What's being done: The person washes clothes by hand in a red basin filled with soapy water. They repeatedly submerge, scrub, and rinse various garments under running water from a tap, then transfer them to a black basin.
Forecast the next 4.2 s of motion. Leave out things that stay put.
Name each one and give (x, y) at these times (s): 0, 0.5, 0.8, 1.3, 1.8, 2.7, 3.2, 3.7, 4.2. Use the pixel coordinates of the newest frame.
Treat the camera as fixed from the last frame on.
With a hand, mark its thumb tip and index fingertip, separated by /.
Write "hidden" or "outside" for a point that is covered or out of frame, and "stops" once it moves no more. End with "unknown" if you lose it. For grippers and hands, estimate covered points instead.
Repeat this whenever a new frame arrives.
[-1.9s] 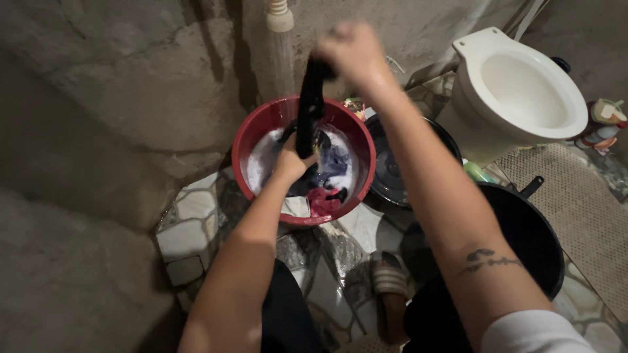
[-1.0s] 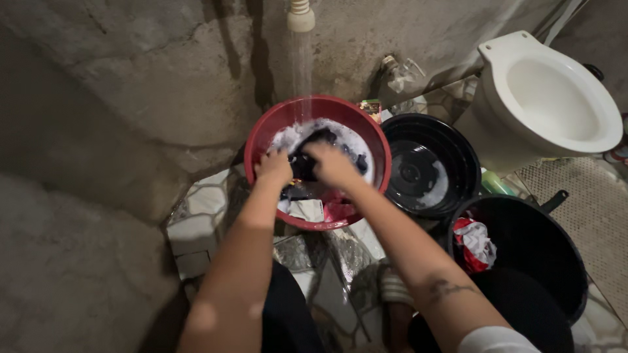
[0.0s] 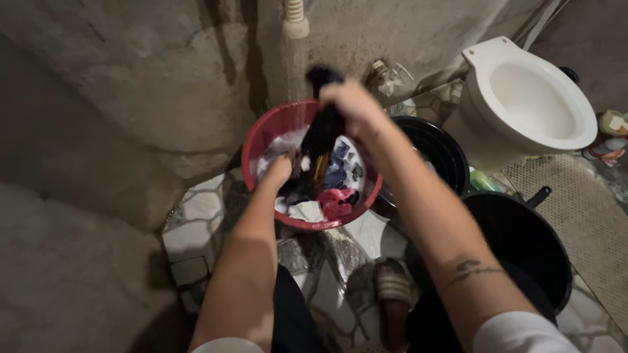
black printed T-shirt: (319, 137) (332, 97) (341, 142) (304, 167) (304, 183) (308, 135) (305, 170) (313, 182) (325, 108)
left hand: (292, 149)/(296, 158) (315, 154)/(312, 147) (273, 107)/(265, 115) (283, 188)/(275, 175) (292, 177)/(290, 176) (242, 72)/(251, 69) (286, 170)/(289, 162) (306, 195)/(305, 177) (324, 144)/(303, 126)
right hand: (322, 98)/(322, 99) outside (403, 81)/(406, 77) (314, 196)/(310, 167) (308, 196)/(314, 184) (368, 79)/(357, 80) (316, 183)/(315, 174) (321, 185)/(321, 184) (348, 54)/(349, 50)

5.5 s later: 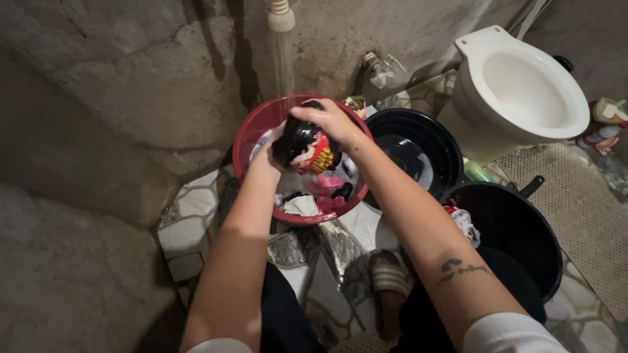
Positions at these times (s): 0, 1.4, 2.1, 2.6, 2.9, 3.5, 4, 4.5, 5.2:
black printed T-shirt: (306, 147) (378, 127) (459, 230) stops
navy blue garment: hidden hidden (318, 136) (318, 136) (320, 140) (321, 158) (323, 89) (302, 162) (308, 166)
left hand: (292, 111)/(320, 124) (347, 107)/(349, 113) (447, 184)/(444, 183) (310, 171)/(307, 169) (289, 177)/(287, 174) (308, 182)/(292, 139) (289, 125)/(284, 117) (285, 184)/(287, 177) (300, 127)/(290, 125)
right hand: (298, 108)/(297, 114) (405, 99)/(396, 105) (489, 175)/(490, 177) (337, 162)/(333, 144) (317, 154)/(311, 132) (317, 142)/(316, 136) (340, 19)/(346, 12) (309, 178)/(304, 159) (314, 162)/(319, 128)

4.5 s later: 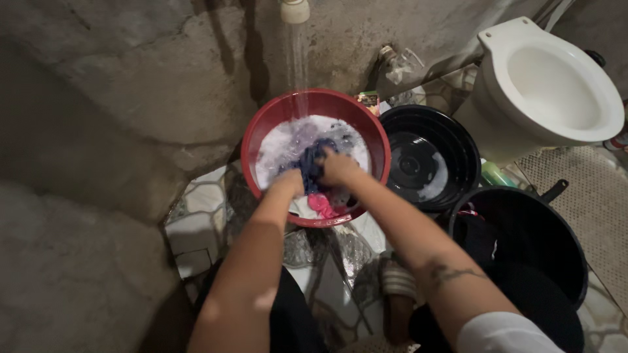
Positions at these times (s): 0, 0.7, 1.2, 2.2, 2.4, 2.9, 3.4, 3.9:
navy blue garment: (313, 165) (320, 171) (313, 92) (338, 137) (343, 143) (355, 145) (393, 137) (521, 207)
left hand: (296, 187)/(298, 181) (313, 132)/(303, 128) (289, 70)/(282, 54) (305, 113)/(312, 116) (339, 120)/(334, 119) (372, 157)/(365, 155) (363, 128)/(357, 128) (484, 205)/(475, 204)
right hand: (321, 183)/(316, 162) (327, 169)/(333, 133) (333, 134)/(327, 132) (363, 115)/(346, 116) (343, 126)/(331, 129) (332, 141)/(326, 141) (419, 115)/(413, 118) (565, 182)/(556, 179)

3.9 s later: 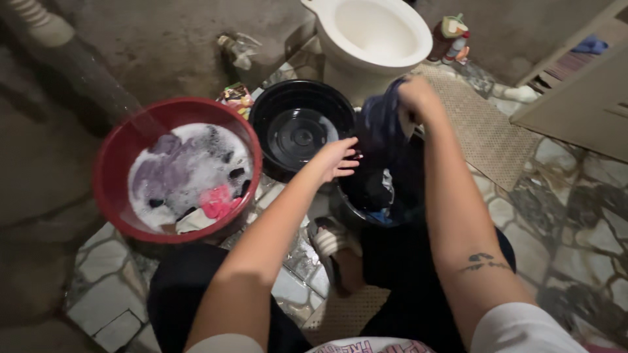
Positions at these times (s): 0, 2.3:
light purple garment: (164, 169) (167, 100)
left hand: (355, 139)/(354, 142) (184, 158)/(183, 151)
right hand: (398, 93)/(393, 93) outside

